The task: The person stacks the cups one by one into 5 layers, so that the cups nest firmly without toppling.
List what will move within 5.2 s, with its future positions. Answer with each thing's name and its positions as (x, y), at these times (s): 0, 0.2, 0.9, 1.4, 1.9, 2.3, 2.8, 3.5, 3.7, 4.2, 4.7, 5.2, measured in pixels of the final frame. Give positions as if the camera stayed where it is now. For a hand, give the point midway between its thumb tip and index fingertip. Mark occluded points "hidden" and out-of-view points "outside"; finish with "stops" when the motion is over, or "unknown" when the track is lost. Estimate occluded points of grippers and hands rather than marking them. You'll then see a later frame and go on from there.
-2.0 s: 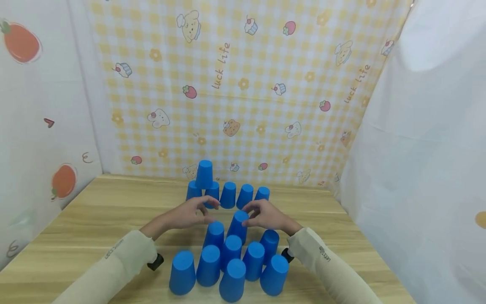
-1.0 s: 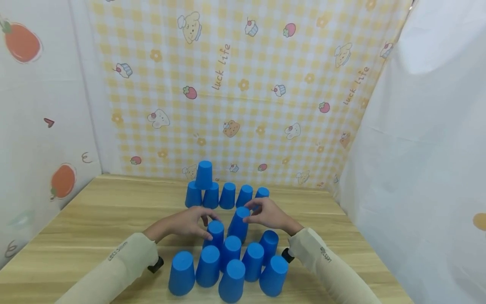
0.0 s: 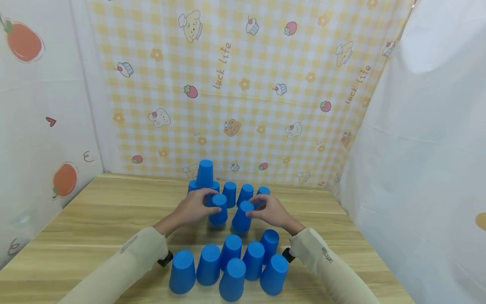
blue plastic cup: (218, 210) (219, 203) (224, 190) (226, 181) (224, 178) stops
blue plastic cup: (243, 217) (243, 217) (244, 218) (245, 218) (246, 219) (246, 218) (247, 218) (251, 216) (252, 215) (252, 208) (252, 203) (248, 195)
left hand: (216, 202) (217, 195) (223, 182) (225, 174) (222, 170) (222, 168) (222, 167) (221, 166) (222, 164) (216, 174) (222, 199) (218, 229)
right hand: (244, 209) (245, 209) (246, 210) (247, 210) (248, 210) (248, 210) (250, 210) (253, 208) (255, 206) (254, 201) (253, 195) (250, 185)

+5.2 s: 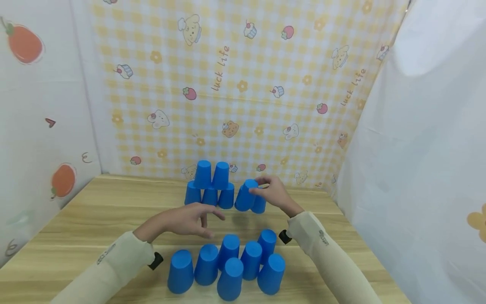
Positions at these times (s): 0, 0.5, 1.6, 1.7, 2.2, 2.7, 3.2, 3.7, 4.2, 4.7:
blue plastic cup: (246, 195) (242, 184) (237, 179) stops
blue plastic cup: (207, 264) (207, 264) (207, 267) (207, 266) (207, 263) (207, 262) (208, 258) (208, 254) (209, 251) (209, 250)
left hand: (217, 229) (208, 246) (207, 252) (208, 253) (208, 252) (208, 254) (208, 253) (208, 249) (209, 246) (210, 245)
right hand: (248, 186) (242, 176) (238, 168) (239, 169) (244, 172) (245, 185) (243, 199) (240, 215) (238, 226) (235, 232)

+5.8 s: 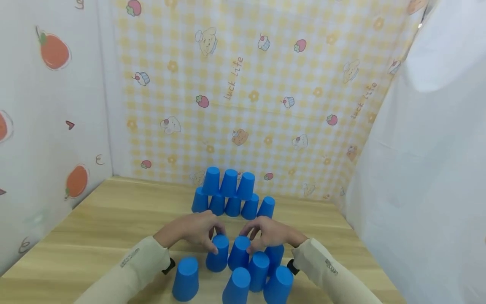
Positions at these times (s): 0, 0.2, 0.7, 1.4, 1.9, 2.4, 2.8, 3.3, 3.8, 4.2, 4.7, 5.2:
blue plastic cup: (218, 253) (219, 250) (219, 249) (220, 248) (220, 247) (220, 247) (220, 248) (220, 247) (220, 247) (220, 246) (220, 247) (221, 242)
blue plastic cup: (239, 253) (239, 252) (240, 251) (250, 225) (261, 209) (264, 198) (264, 194) (266, 190) stops
left hand: (219, 248) (220, 245) (220, 244) (220, 242) (221, 242) (220, 241) (220, 241) (220, 242) (220, 241) (220, 242) (220, 242) (221, 236)
right hand: (240, 245) (239, 244) (239, 243) (252, 217) (262, 201) (267, 189) (267, 186) (268, 181) (266, 181) (265, 180) (267, 181) (270, 194)

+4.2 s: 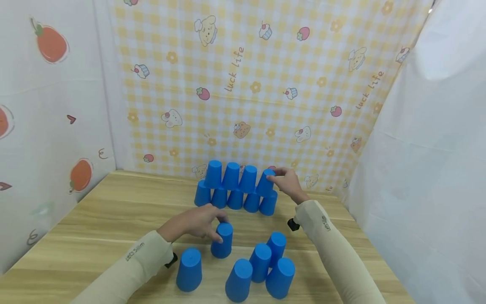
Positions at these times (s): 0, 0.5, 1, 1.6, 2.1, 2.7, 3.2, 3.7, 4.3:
blue plastic cup: (222, 240) (222, 241) (223, 235) (222, 212) (221, 192) (221, 178) (220, 165) (225, 156) (225, 153)
left hand: (222, 236) (222, 235) (223, 230) (221, 205) (218, 185) (218, 170) (216, 155) (220, 146) (222, 144)
right hand: (267, 174) (269, 175) (272, 188) (270, 215) (274, 228) (275, 236) (275, 240) (275, 240) (274, 234)

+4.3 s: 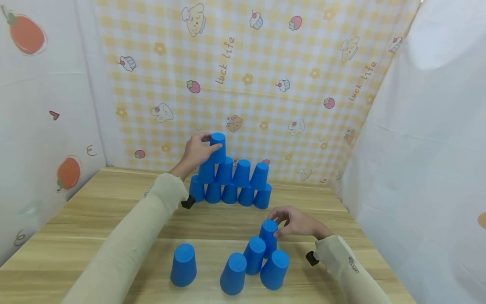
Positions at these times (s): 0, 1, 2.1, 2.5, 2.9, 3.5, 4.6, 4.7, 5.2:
blue plastic cup: (267, 236) (261, 217) (257, 179) (251, 161) (246, 153) (240, 151) stops
left hand: (214, 139) (213, 144) (207, 156) (210, 163) (223, 189) (209, 232) (183, 259) (183, 260) (190, 258)
right hand: (268, 228) (264, 208) (260, 167) (253, 149) (247, 141) (241, 140) (247, 152) (247, 156) (249, 182)

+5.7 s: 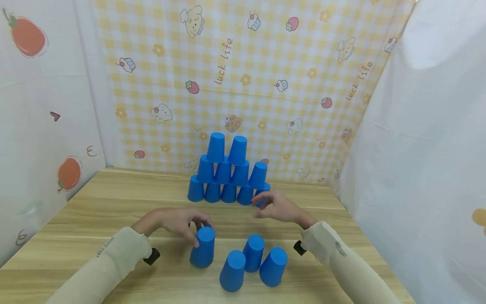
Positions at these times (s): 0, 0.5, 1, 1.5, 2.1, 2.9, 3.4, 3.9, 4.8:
blue plastic cup: (204, 247) (211, 236) (220, 210) (222, 198) (223, 201) (224, 210) (224, 209) (224, 207) (221, 167)
blue plastic cup: (253, 253) (253, 253) (253, 253) (253, 248) (257, 215) (261, 166) (258, 155) stops
left hand: (203, 239) (212, 227) (219, 204) (221, 192) (222, 194) (224, 204) (224, 202) (221, 198) (217, 156)
right hand: (250, 209) (251, 233) (253, 242) (254, 238) (258, 206) (262, 156) (259, 143) (258, 142) (269, 155)

